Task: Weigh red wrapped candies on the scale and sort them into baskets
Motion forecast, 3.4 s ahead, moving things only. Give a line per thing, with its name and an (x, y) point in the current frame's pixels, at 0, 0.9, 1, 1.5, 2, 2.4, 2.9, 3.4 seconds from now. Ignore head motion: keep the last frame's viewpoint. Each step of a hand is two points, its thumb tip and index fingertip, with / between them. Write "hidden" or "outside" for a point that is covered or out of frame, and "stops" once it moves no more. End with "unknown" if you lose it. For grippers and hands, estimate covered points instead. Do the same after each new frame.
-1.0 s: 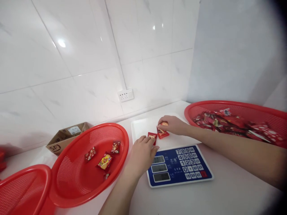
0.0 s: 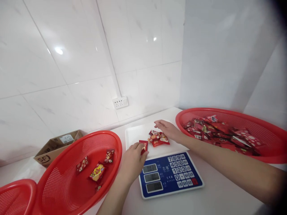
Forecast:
handful of red candies: (158, 138) (158, 138) (161, 136) (159, 133) (148, 130) (143, 133) (151, 140) (133, 139)
left hand: (146, 151)/(147, 150) (159, 131)/(154, 124) (172, 135)/(161, 125) (170, 137)/(161, 130) (155, 130)/(151, 123) (156, 129)/(150, 128) (161, 139)/(156, 135) (145, 131)/(140, 132)
right hand: (156, 122)/(153, 124) (217, 165)/(206, 163) (219, 165)/(206, 163) (217, 165)/(205, 164) (215, 165)/(205, 164) (212, 164)/(202, 162) stops

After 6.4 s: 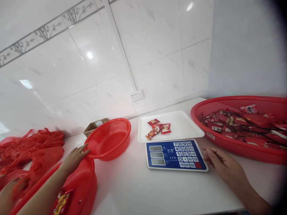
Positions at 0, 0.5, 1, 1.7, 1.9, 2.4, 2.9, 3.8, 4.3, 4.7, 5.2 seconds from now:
red plastic basket: (108, 139) (109, 140) (110, 141) (106, 133) stops
handful of red candies: (159, 127) (159, 127) (159, 127) (159, 127) (159, 127) (162, 125) (164, 123) (121, 134) (118, 135) stops
small orange-red candy: (161, 127) (161, 127) (161, 127) (161, 127) (161, 127) (161, 127) (161, 127) (161, 127) (142, 123) (138, 129) (133, 135)
long red and gold candy: (151, 135) (151, 135) (151, 135) (145, 128) (125, 126) (119, 146) stops
right hand: (206, 151)/(203, 151) (206, 151)/(203, 152) (205, 150)/(202, 152) (207, 150)/(204, 152) (207, 150)/(203, 152) (207, 150)/(203, 151) (207, 151)/(203, 152) (206, 152)/(202, 152) (207, 148)/(201, 149) (217, 133)/(210, 129) (248, 143)/(230, 134)

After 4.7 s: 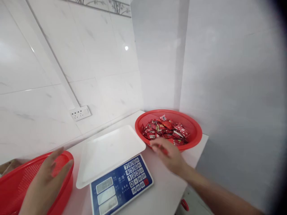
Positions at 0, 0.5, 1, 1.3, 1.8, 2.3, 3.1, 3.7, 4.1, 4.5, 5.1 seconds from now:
small orange-red candy: (77, 167) (67, 182) (55, 200) stops
red candy with white label: hidden hidden hidden (98, 155) (84, 157) (81, 157) (87, 157) (94, 162) (101, 152) (112, 145) (125, 153)
dark red candy packet: hidden hidden hidden (106, 147) (99, 152) (96, 151) (104, 153) (108, 151) (116, 145) (122, 142) (122, 142)
red candy with round logo: hidden hidden (143, 121) (105, 147) (108, 144) (107, 152) stops
dark red candy packet: hidden hidden hidden hidden hidden hidden hidden hidden (106, 166) (102, 169) (99, 160)
right hand: (153, 147)/(148, 144) (168, 145)/(160, 141) (142, 126)/(139, 120) (104, 156)/(103, 149) (105, 145)/(107, 139) (117, 137)/(113, 134) (103, 145)/(102, 142) (100, 144)/(101, 147) (102, 145)/(105, 147) (112, 136)/(114, 140) (115, 148)/(113, 144)

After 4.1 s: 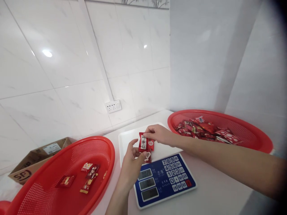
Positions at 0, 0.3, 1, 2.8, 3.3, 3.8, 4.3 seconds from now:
red candy with white label: (143, 142) (151, 137) (163, 148) (163, 146) stops
dark red candy packet: (153, 139) (158, 137) (158, 137) (158, 137) (158, 137) (158, 137) hidden
dark red candy packet: (147, 156) (143, 158) (139, 149) stops
large red snack packet: hidden hidden hidden hidden (203, 129) (188, 127) (151, 144)
left hand: (147, 150)/(138, 140) (149, 156)/(151, 153) (137, 148)/(137, 143) unknown
right hand: (143, 135)/(146, 138) (151, 129)/(152, 133) (153, 142)/(148, 137) unknown

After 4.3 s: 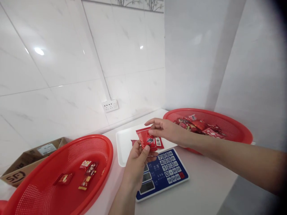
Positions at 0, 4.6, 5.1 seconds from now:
left hand: (150, 143)/(149, 140) (115, 138)/(110, 131) (116, 135)/(113, 129)

